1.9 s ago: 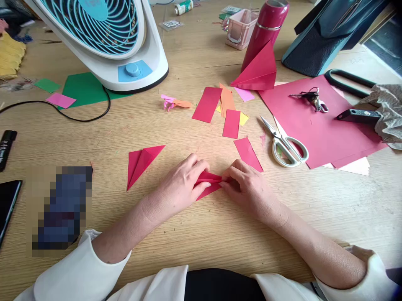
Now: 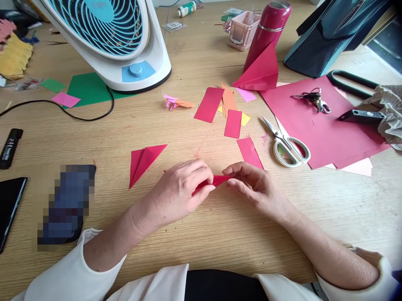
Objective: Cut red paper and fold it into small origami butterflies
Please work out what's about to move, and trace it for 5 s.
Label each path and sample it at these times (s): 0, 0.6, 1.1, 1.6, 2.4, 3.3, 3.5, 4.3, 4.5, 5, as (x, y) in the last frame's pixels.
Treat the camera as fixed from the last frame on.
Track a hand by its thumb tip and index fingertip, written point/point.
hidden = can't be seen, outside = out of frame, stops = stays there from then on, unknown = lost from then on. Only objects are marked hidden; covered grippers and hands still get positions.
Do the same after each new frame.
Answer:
folded red paper triangle: (215, 181) (217, 191) (218, 184) (215, 185) (217, 182) (213, 184) (214, 183) (214, 187) (213, 189) (212, 194)
left hand: (209, 184)/(208, 188) (210, 186)/(204, 194) (210, 179)/(205, 188) (212, 178)/(209, 186) (209, 179)/(209, 187) (206, 177)/(205, 183) (203, 175)/(202, 180) (207, 179)/(215, 176) (205, 180)/(213, 178) (206, 181)/(210, 184)
right hand: (228, 181)/(225, 177) (230, 189)/(229, 195) (228, 186)/(228, 185) (228, 179)/(230, 182) (233, 175)/(233, 178) (230, 175)/(234, 181) (231, 174)/(238, 179) (229, 177)/(234, 182) (228, 181)/(231, 186) (230, 183)/(227, 186)

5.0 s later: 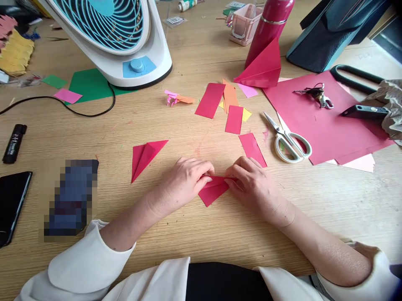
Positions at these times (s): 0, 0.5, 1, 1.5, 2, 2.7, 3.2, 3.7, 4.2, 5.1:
folded red paper triangle: (212, 189) (213, 184) (210, 182) (213, 184) (210, 185) (210, 185) (210, 185) (213, 187) (218, 157) (219, 159)
left hand: (207, 176)/(211, 179) (207, 196)/(218, 185) (205, 202)/(216, 186) (200, 205)/(213, 188) (195, 208)/(201, 190) (205, 213)/(204, 183) (204, 214)/(202, 185) (207, 189)/(208, 181) (223, 161)/(216, 158) (202, 148)/(196, 154)
right hand: (230, 178)/(227, 181) (229, 184)/(224, 189) (236, 198)/(219, 187) (247, 196)/(233, 180) (250, 194)/(238, 179) (248, 196)/(237, 191) (247, 192)/(236, 190) (233, 184)/(232, 177) (219, 166)/(218, 159) (226, 167)/(233, 171)

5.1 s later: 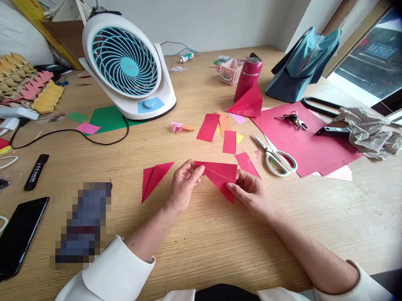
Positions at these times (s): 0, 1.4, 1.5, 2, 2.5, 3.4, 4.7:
folded red paper triangle: (220, 176) (228, 170) (228, 172) (221, 178) (222, 189) (213, 191) (223, 183)
left hand: (206, 167)/(201, 172) (216, 181)/(210, 185) (218, 183)/(216, 184) (225, 186)/(222, 182) (226, 186)/(225, 179) (219, 176)/(214, 184) (223, 186)/(221, 174)
right hand: (227, 183)/(233, 186) (240, 172)/(245, 166) (238, 173)/(243, 168) (225, 187)/(229, 188) (234, 187)/(227, 192) (227, 197)/(217, 196) (224, 185)/(229, 189)

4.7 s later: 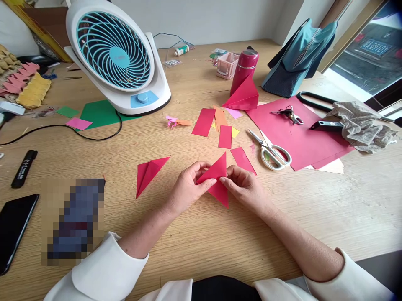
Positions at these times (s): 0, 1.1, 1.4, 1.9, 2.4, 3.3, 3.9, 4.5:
folded red paper triangle: (217, 177) (218, 175) (218, 176) (218, 177) (217, 184) (220, 177) (217, 170) (209, 191)
left hand: (217, 180)/(215, 169) (216, 180)/(218, 174) (216, 180)/(214, 174) (216, 180)/(213, 176) (210, 175)/(216, 175) (209, 181)/(221, 172) (221, 180)/(218, 180) (217, 177)/(214, 176)
right hand: (218, 179)/(224, 183) (218, 178)/(224, 179) (220, 179)/(225, 179) (222, 177)/(229, 179) (223, 176)/(226, 175) (222, 176)/(225, 172) (222, 178)/(226, 181) (219, 194)/(215, 195)

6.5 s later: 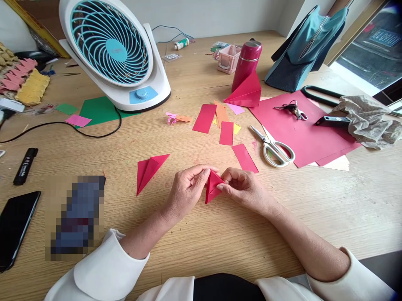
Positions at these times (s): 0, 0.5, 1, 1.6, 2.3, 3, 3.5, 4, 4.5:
folded red paper triangle: (213, 185) (214, 187) (218, 181) (226, 180) (232, 180) (233, 169) (236, 167) (227, 177) (224, 177)
left hand: (213, 169)/(221, 173) (217, 175)/(220, 173) (214, 172)/(219, 171) (216, 177)/(219, 176) (218, 179)/(219, 181) (224, 180)/(221, 181) (218, 172)/(217, 175) (223, 181)/(220, 182) (223, 180)/(216, 184)
right hand: (217, 187)/(225, 190) (218, 186)/(226, 189) (218, 183)/(220, 179) (225, 179)/(228, 184) (226, 180)/(228, 184) (219, 180)/(222, 178) (222, 176)/(222, 184) (214, 186)/(215, 188) (214, 188)/(216, 190)

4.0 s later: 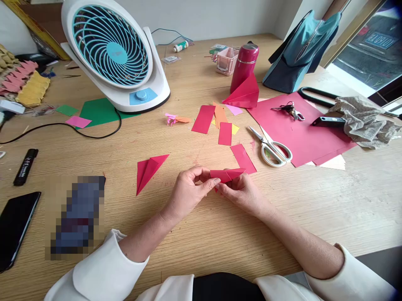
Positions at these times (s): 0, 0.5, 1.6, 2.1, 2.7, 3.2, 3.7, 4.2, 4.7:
folded red paper triangle: (225, 176) (223, 176) (218, 175) (219, 173) (224, 171) (222, 173) (223, 172) (220, 173) (215, 172)
left hand: (221, 179)/(219, 181) (221, 179)/(214, 183) (216, 182)/(214, 184) (219, 181)/(217, 182) (217, 178)/(219, 181) (208, 178)/(211, 180) (209, 176)/(213, 179) (218, 183)/(213, 186) (215, 181)/(212, 183)
right hand: (212, 185)/(214, 187) (212, 187)/(215, 189) (220, 187)/(223, 191) (217, 178)/(221, 184) (221, 172)/(223, 181) (219, 175)/(226, 183) (220, 174)/(226, 183) (217, 180)/(225, 186) (216, 182)/(220, 185)

